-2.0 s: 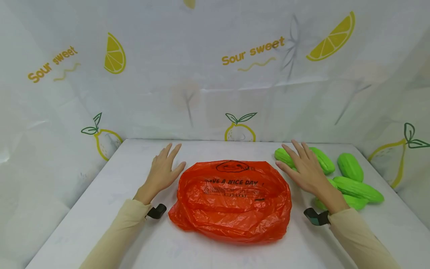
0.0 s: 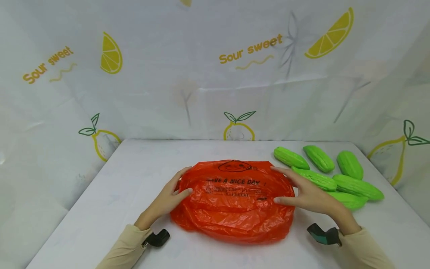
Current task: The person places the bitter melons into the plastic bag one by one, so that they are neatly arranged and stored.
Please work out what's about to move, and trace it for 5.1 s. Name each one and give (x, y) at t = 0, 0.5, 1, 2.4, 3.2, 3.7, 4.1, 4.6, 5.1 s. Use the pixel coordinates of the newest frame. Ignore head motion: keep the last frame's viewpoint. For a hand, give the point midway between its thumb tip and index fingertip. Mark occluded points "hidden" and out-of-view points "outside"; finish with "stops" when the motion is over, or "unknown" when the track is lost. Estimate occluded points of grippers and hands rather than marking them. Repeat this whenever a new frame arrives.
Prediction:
green bitter melon: (315, 179) (315, 179) (315, 179) (315, 179) (312, 177) (311, 177) (308, 173) (303, 170) (301, 168)
right hand: (278, 184) (274, 181) (287, 171) (306, 175) (309, 178) (309, 178) (309, 174) (306, 171) (303, 169)

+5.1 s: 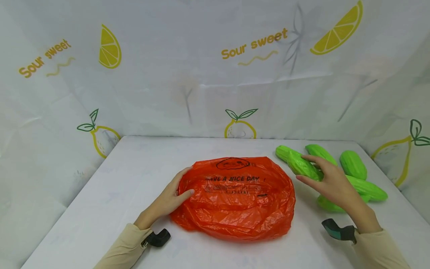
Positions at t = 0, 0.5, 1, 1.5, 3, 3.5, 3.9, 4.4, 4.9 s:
green bitter melon: (306, 167) (303, 166) (301, 165) (295, 167) (256, 186) (246, 189) (234, 191) (224, 189) (214, 191)
right hand: (306, 169) (305, 166) (301, 165) (295, 167) (257, 185) (246, 187) (235, 188) (226, 184) (218, 183)

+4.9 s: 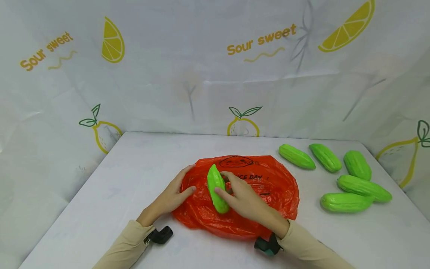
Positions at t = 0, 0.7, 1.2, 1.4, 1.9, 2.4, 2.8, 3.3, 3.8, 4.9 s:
green bitter melon: (218, 189) (211, 193) (204, 194) (200, 195) (197, 192) (198, 192) (200, 193) stops
right hand: (221, 181) (214, 183) (211, 183) (207, 194) (204, 196) (205, 197) (208, 197) (211, 196) (220, 190) (251, 176)

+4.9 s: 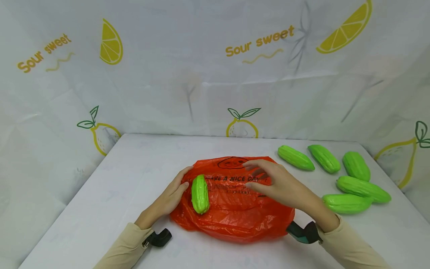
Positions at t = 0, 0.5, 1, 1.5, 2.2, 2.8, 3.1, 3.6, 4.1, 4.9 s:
right hand: (249, 177) (266, 167) (276, 161) (283, 158) (289, 156) (292, 155) stops

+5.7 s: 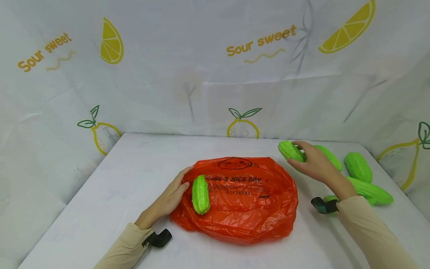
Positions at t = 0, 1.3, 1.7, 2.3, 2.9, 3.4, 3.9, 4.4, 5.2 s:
green bitter melon: (294, 153) (287, 155) (281, 155) (266, 160) (243, 171) (235, 175) (230, 182) (223, 191) (216, 195)
right hand: (295, 152) (290, 154) (283, 152) (268, 159) (246, 170) (238, 173) (231, 177) (225, 183) (221, 190)

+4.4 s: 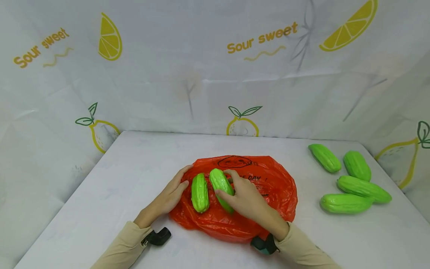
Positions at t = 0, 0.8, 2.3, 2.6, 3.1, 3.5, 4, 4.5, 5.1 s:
green bitter melon: (222, 190) (215, 194) stops
right hand: (225, 182) (220, 188) (224, 192) (227, 190) (239, 192) (246, 197) (258, 197) (275, 191) (298, 192)

